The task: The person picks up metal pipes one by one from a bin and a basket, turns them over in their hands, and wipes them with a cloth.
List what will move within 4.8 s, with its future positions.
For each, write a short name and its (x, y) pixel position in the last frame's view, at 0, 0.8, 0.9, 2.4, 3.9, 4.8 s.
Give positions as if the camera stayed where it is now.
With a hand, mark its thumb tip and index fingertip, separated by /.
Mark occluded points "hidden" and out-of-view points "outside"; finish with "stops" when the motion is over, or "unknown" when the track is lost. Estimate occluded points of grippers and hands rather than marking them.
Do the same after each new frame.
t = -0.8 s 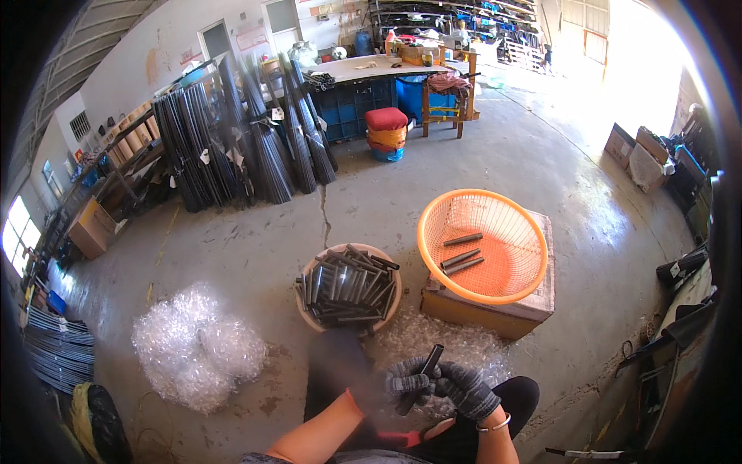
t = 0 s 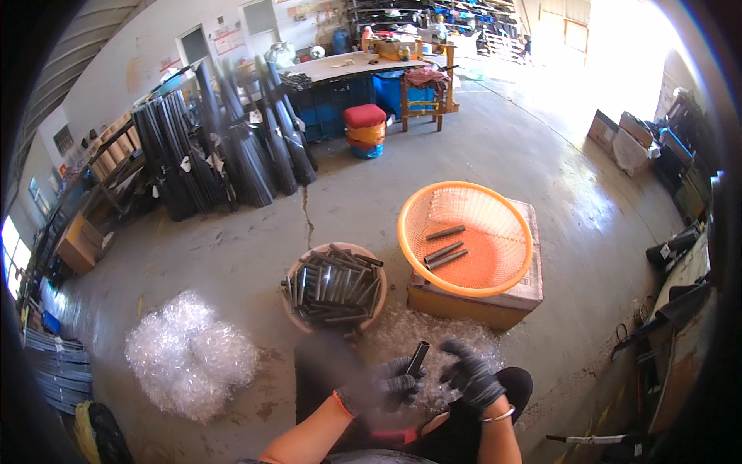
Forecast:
short dark metal pipe: (412, 370) hidden hidden (415, 367) (417, 368) (387, 338)
right hand: (451, 371)/(448, 354) (460, 362)/(462, 345) (451, 369)/(450, 353) (451, 375)/(450, 357) (474, 356)/(473, 344) (485, 337)/(485, 331)

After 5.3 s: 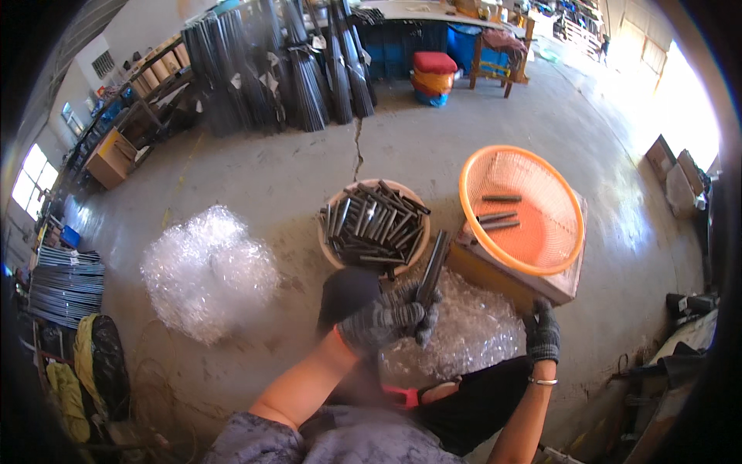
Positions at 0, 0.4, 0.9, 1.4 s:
right hand: (524, 313)/(528, 297) (517, 309)/(518, 306) (522, 323)/(532, 300) (518, 314)/(515, 306)

